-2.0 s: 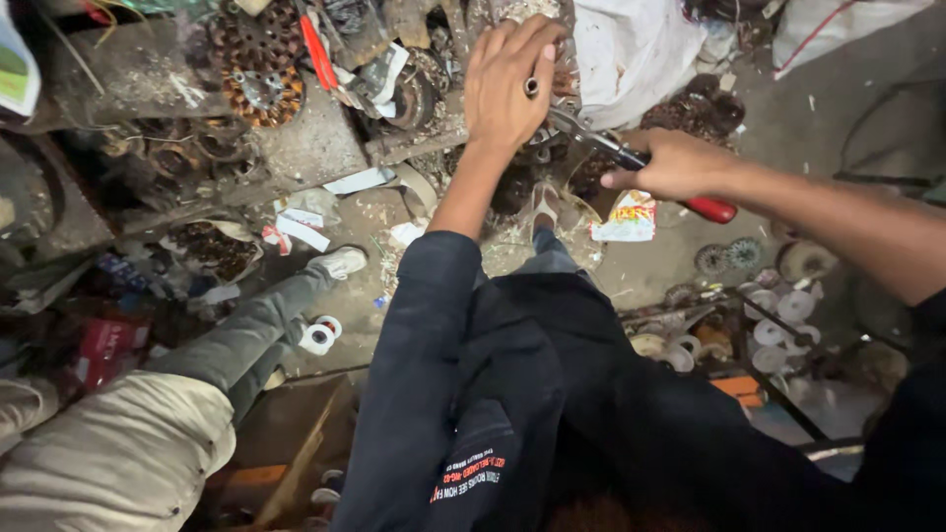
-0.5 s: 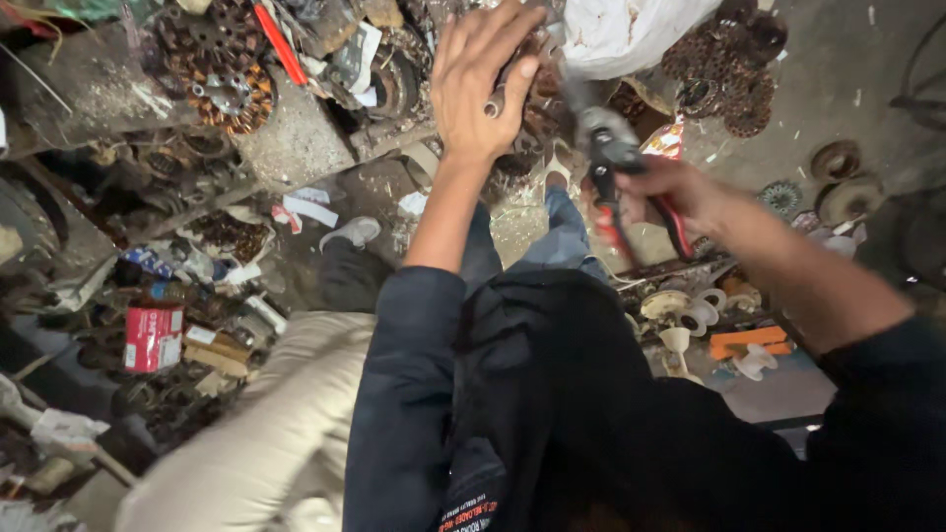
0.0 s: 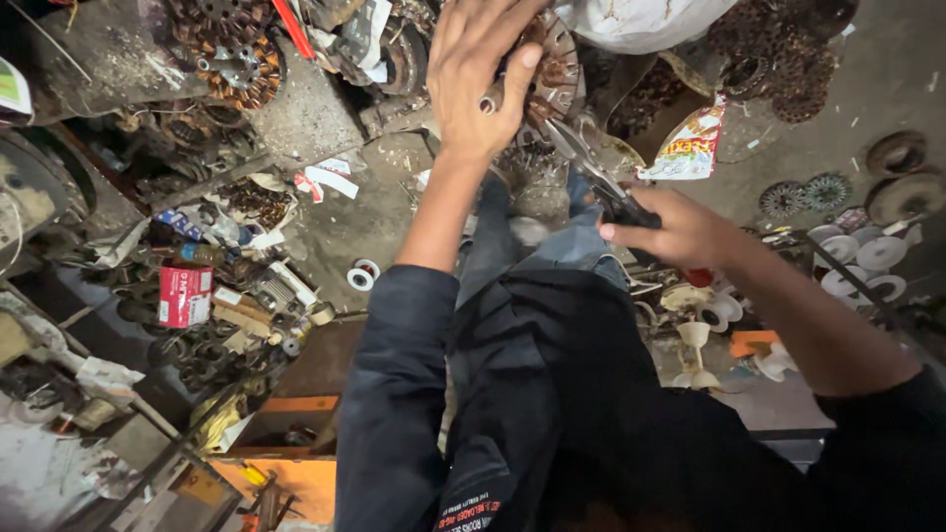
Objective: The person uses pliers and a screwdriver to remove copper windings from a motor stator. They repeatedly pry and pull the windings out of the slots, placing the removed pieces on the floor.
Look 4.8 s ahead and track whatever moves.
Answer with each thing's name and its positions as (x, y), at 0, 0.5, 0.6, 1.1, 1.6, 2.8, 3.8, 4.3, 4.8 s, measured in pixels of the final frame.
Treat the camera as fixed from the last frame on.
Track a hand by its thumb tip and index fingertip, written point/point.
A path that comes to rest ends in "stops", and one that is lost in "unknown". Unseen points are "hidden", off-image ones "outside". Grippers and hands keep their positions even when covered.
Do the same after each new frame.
pliers with red and black handles: (618, 199) (645, 199) (640, 201) (634, 198) (627, 192) (109, 45) (252, 37) stops
motor stator with shaft and cut copper windings: (520, 71) (523, 74) (523, 74) (512, 82) (513, 79) (656, 44) (656, 44) (656, 44) hidden
left hand: (541, 50)/outside (561, 178)/(509, 126) (552, 170)/(515, 132) (544, 161)/(521, 134) (548, 163)/(529, 136) (378, 301)/(378, 291) (477, 202)/(484, 179) (492, 264)/(495, 248) (540, 232)/(540, 210)
right hand: (605, 234)/(601, 222) (632, 232)/(642, 230) (634, 233)/(640, 231) (631, 234)/(647, 234) (621, 230)/(622, 223) (179, 49)/outside (638, 385)/(644, 374) (768, 415)/(780, 433) (746, 419)/(757, 414)

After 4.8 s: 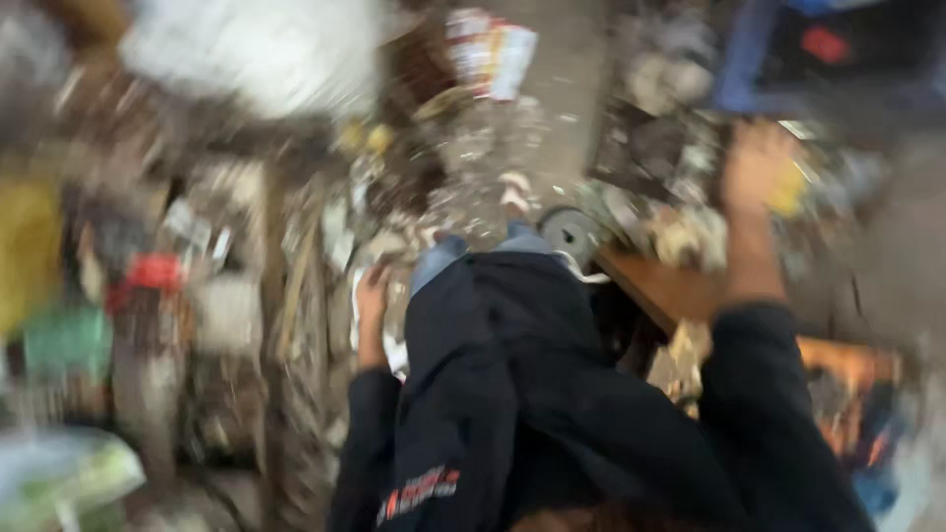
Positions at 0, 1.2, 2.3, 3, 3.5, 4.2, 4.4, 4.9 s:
green-handled screwdriver: hidden (297, 198) (257, 190) (267, 191) (247, 194) (276, 197) (305, 193) (326, 186)
motor stator with shaft and cut copper windings: hidden hidden (181, 210) (158, 210) (135, 211) (160, 223) (171, 222) (178, 228)
right hand: (739, 141)/(742, 126) (334, 189)/(327, 185) (317, 182)/(273, 192) (329, 187)/(288, 193) (314, 182)/(267, 193) (322, 186)/(291, 192) (338, 184)/(330, 176) (356, 190)/(335, 178)

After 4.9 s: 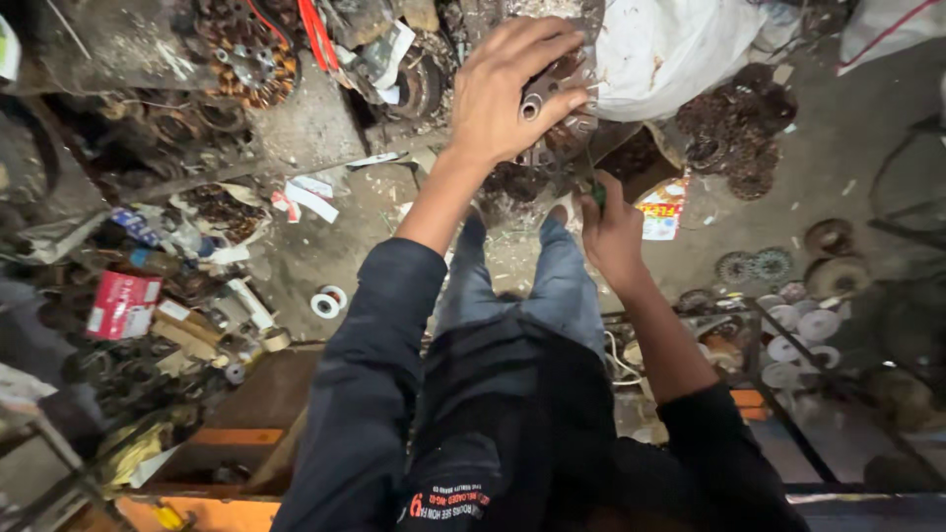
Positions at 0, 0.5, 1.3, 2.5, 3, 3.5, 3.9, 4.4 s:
green-handled screwdriver: (597, 189) (590, 200) (616, 187) (635, 35) (645, 20) outside outside outside
motor stator with shaft and cut copper windings: (544, 98) (532, 109) (550, 104) (587, 83) (594, 84) (595, 81) (604, 79) (577, 67)
left hand: (586, 100)/(577, 37) (533, 50)/(527, 20) (557, 45)/(559, 37) (584, 26)/(585, 18) (591, 33)/(590, 6) (591, 20)/outside (606, 16)/(597, 10) (586, 17)/(588, 11)
right hand: (587, 201)/(597, 175) (591, 207)/(591, 177) (607, 185)/(608, 168) (639, 32)/(614, 40) outside/(625, 34) (699, 0)/(672, 16) outside (613, 2)/(601, 3)

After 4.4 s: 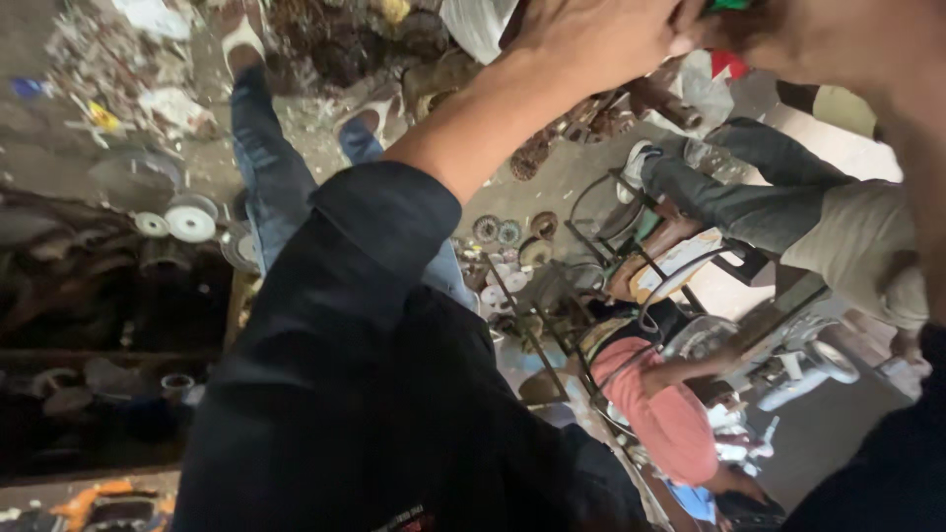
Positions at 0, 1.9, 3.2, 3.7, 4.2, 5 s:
green-handled screwdriver: (720, 6) hidden hidden (767, 160) (770, 182) (766, 148)
motor stator with shaft and cut copper windings: (621, 74) hidden hidden (545, 32) (558, 63) (577, 67)

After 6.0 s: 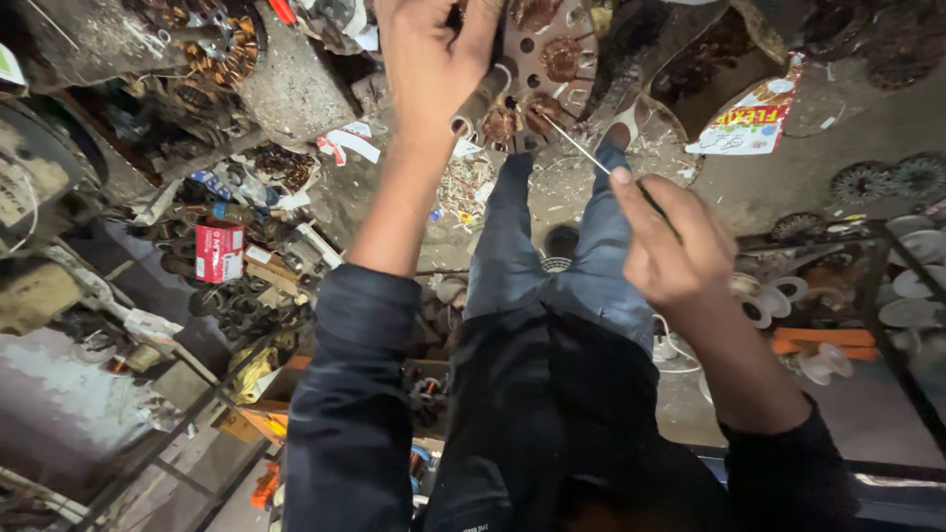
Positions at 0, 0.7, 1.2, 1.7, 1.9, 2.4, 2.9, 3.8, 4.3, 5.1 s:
pliers with red and black handles: hidden hidden (171, 13) (171, 13) (171, 13) (171, 13) (171, 13) hidden hidden outside
green-handled screwdriver: (624, 180) (579, 179) (545, 179) (542, 187) (547, 187) (564, 187) (600, 283) (811, 476) hidden hidden
motor stator with shaft and cut copper windings: (522, 71) (498, 111) (496, 101) (459, 180) (448, 191) (523, 110) (567, 257) outside stops
left hand: outside outside outside (475, 71)/outside (555, 128)/outside outside (584, 116)/(602, 89) outside (599, 66)/outside (21, 32)/(24, 8)
right hand: (648, 201)/(624, 175) (583, 168)/(589, 149) (568, 142)/(549, 173) (565, 142)/(551, 176) (564, 143)/(553, 177) (601, 127)/(574, 179) (617, 236)/(604, 261) (791, 450)/(776, 426) (565, 133)/(484, 32) outside

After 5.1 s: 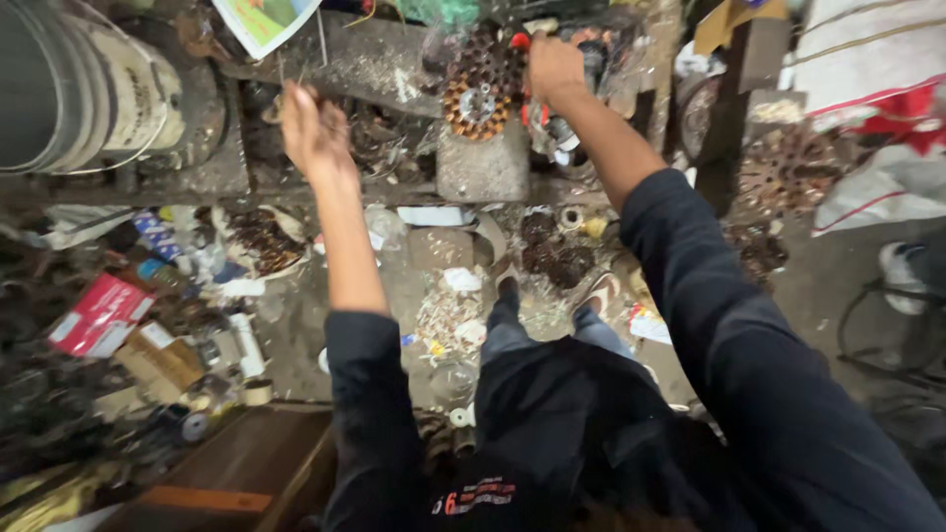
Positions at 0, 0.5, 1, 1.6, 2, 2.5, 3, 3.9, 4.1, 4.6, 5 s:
pliers with red and black handles: (520, 44) (734, 173) (863, 360) (804, 331) (785, 309) (801, 279) (785, 283) (801, 276) (808, 308) (847, 377) (804, 331)
motor stator with shaft and cut copper windings: (786, 170) (786, 170) (786, 170) (856, 187) (810, 197) (846, 178) (805, 175) (802, 185) (849, 137) (894, 166) (894, 166)
left hand: (304, 102)/(300, 92) (561, 157)/(571, 139) (745, 305)/(765, 293) (789, 196)/(775, 130) (784, 192)/(754, 172) (816, 198)/(791, 161) (793, 204)/(775, 168) (812, 173)/(799, 143) (846, 155)/(840, 124) (769, 170)/(768, 126) (506, 280)/(499, 286)
right hand: (535, 66)/(544, 50) (680, 202)/(659, 190) (781, 334)/(802, 305) (765, 352)/(761, 326) (767, 330)/(753, 322) (791, 305)/(769, 296) (778, 316)/(778, 311) (776, 304)/(769, 283) (763, 310)/(762, 293) (791, 365)/(799, 359) (759, 345)/(765, 319)

